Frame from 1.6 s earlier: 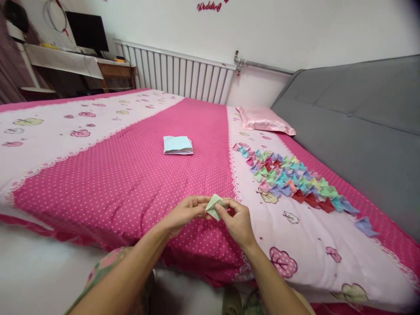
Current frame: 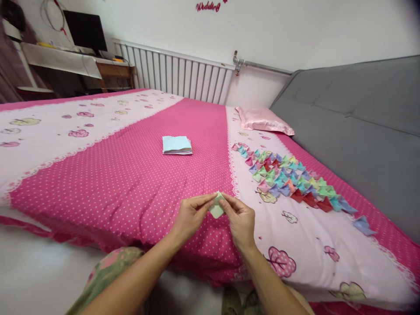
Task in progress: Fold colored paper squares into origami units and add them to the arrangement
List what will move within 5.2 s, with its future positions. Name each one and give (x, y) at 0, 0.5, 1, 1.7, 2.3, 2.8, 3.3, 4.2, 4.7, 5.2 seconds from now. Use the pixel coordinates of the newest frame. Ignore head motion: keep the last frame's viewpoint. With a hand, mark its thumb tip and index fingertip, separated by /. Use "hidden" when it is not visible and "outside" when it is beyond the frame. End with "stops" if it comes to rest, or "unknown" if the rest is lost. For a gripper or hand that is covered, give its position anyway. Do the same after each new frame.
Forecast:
light green origami paper: (217, 207) (218, 211) (219, 214) (216, 202) (216, 204) (216, 211) (214, 198) stops
left hand: (215, 203)/(218, 195) (215, 205)/(222, 198) (218, 209)/(221, 200) (212, 198)/(211, 192) (213, 200)/(212, 193) (218, 213)/(217, 207) (215, 204)/(214, 203) (215, 203)/(214, 199) (215, 205)/(213, 204) (215, 204)/(209, 204)
right hand: (222, 201)/(222, 194) (223, 202)/(223, 200) (222, 202)/(223, 203) (218, 204)/(217, 203) (225, 201)/(219, 205) (221, 203)/(219, 208) (218, 204)/(216, 202) (225, 204)/(222, 200) (223, 205)/(224, 203) (220, 206)/(221, 209)

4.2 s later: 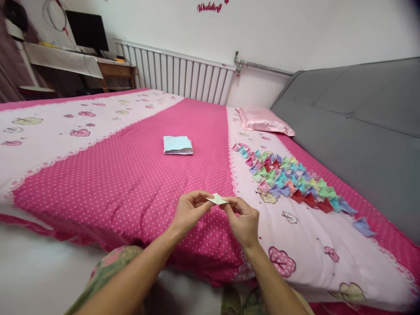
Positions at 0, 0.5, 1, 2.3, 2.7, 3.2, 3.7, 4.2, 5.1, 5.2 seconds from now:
left hand: (216, 202)/(215, 198) (216, 205)/(214, 203) (216, 203)/(210, 204) (210, 197)/(210, 202) (211, 197)/(211, 202) (216, 207)/(215, 212) (214, 201)/(216, 200) (214, 200)/(214, 201) (220, 206)/(222, 201) (219, 206)/(221, 198)
right hand: (226, 204)/(223, 199) (224, 205)/(225, 203) (221, 206)/(222, 208) (226, 200)/(224, 194) (221, 204)/(219, 207) (217, 207)/(215, 202) (224, 201)/(223, 200) stops

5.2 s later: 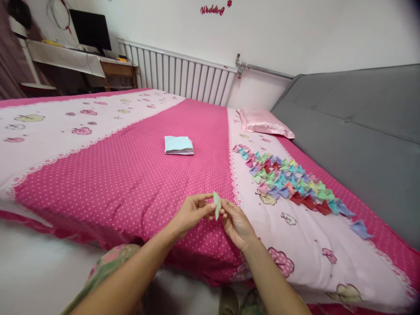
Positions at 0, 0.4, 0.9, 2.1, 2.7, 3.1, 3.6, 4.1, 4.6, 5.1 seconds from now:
left hand: (220, 206)/(222, 198) (218, 206)/(223, 200) (209, 206)/(218, 200) (220, 214)/(219, 203) (226, 220)/(216, 223) (229, 214)/(219, 219) (222, 211)/(219, 210) (221, 208)/(217, 209) (214, 205)/(215, 203) (214, 208)/(217, 206)
right hand: (222, 201)/(222, 201) (220, 202)/(220, 200) (213, 210)/(218, 196) (217, 207)/(217, 202) (220, 204)/(222, 208) (223, 202)/(223, 203) (219, 206)/(218, 204) stops

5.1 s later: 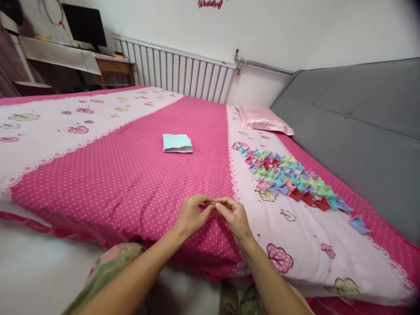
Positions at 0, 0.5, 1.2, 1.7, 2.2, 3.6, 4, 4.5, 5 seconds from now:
left hand: (213, 205)/(216, 203) (214, 206)/(217, 204) (212, 204)/(215, 202) (202, 205)/(209, 203) (207, 208)/(210, 207) (210, 209)/(212, 208) (210, 210)/(214, 210) (207, 209)/(211, 207) (208, 210)/(207, 210)
right hand: (216, 204)/(215, 202) (217, 204)/(216, 204) (220, 203)/(218, 202) (223, 208)/(221, 206) (218, 213)/(211, 208) (218, 207)/(215, 207) (217, 209)/(212, 208) (213, 209)/(210, 209) (215, 212)/(209, 207)

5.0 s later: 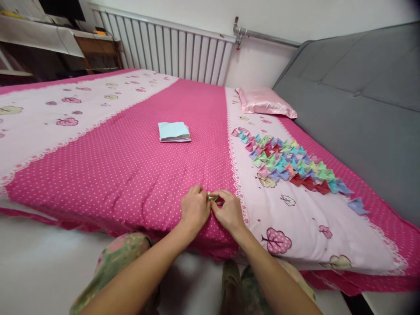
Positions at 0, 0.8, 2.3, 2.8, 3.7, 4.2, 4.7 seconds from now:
left hand: (208, 199)/(207, 199) (208, 196)/(209, 197) (208, 196)/(211, 195) (209, 193)/(213, 191) (210, 191)/(209, 194) (209, 191)/(208, 194) (208, 194)/(210, 194)
right hand: (214, 201)/(209, 196) (219, 197)/(211, 193) (215, 197)/(212, 194) (217, 196)/(215, 195) (218, 197)/(216, 198) stops

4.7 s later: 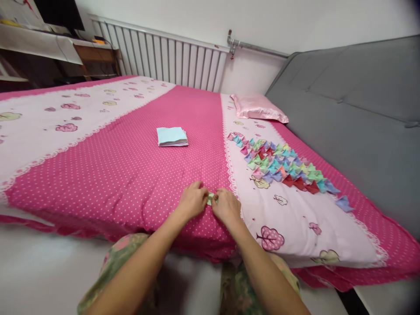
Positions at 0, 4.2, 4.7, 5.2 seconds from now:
right hand: (214, 199)/(215, 201) (205, 152)/(205, 152) stops

